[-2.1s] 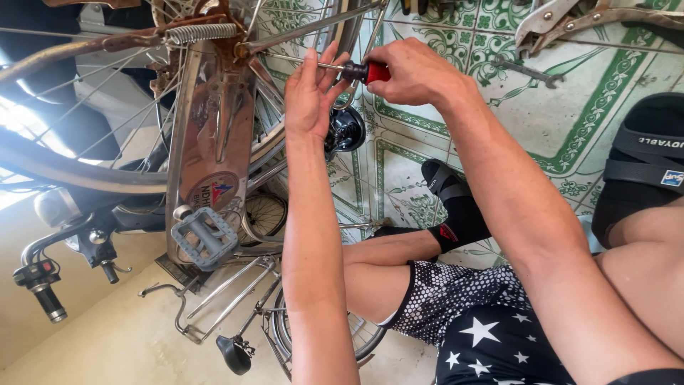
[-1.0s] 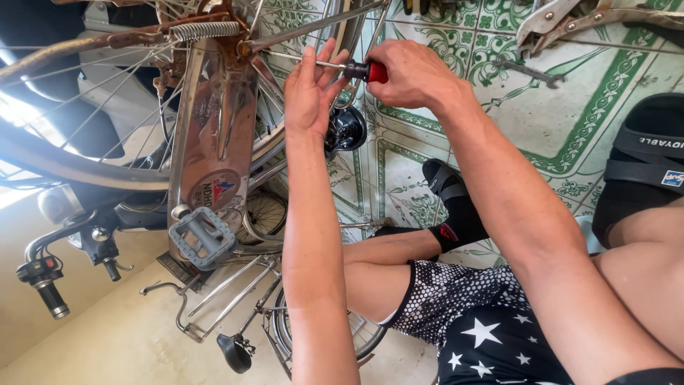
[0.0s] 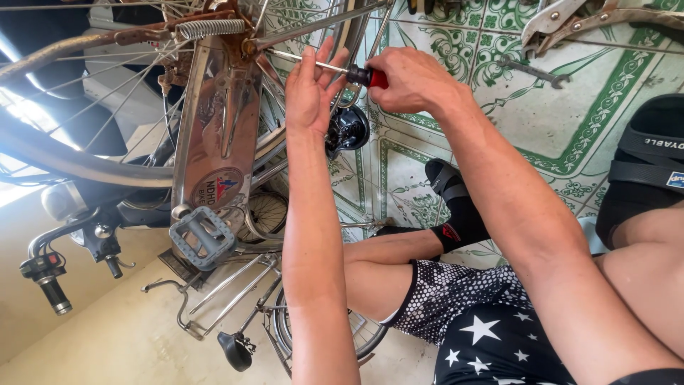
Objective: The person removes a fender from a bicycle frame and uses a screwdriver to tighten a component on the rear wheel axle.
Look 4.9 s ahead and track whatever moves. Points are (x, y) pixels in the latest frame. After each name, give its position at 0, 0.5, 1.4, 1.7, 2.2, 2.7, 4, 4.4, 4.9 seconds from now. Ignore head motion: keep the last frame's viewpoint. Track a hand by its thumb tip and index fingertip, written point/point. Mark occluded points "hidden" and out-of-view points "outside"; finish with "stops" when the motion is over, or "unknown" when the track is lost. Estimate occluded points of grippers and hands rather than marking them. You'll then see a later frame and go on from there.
right hand: (379, 93)/(378, 82) (377, 91)/(383, 77) (381, 88)/(384, 76) (381, 85)/(385, 69) (390, 87)/(382, 71) (389, 93)/(389, 80) (392, 90)/(394, 76) stops

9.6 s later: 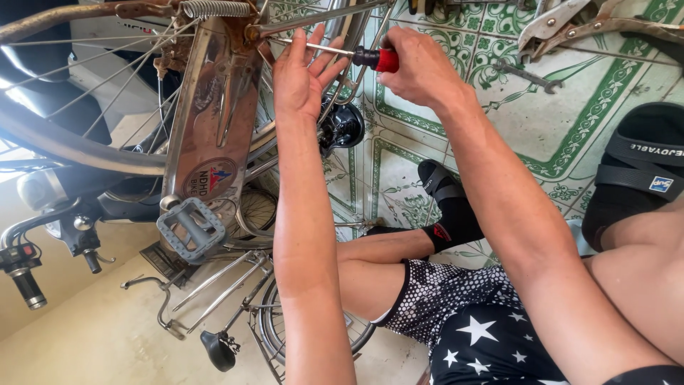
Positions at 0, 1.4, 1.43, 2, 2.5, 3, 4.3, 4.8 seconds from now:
left hand: (297, 33)/(311, 28) (303, 33)/(317, 28) (303, 33)/(317, 28) (300, 35)/(312, 27) (294, 33)/(304, 23) (297, 32)/(307, 26) (297, 30)/(306, 18) (282, 33)/(290, 17)
right hand: (385, 76)/(386, 51) (377, 67)/(393, 37) (377, 68)/(392, 35) (382, 70)/(384, 46) (380, 74)/(383, 51) (382, 75)/(390, 53) (384, 71)/(396, 50) (390, 66)/(395, 55)

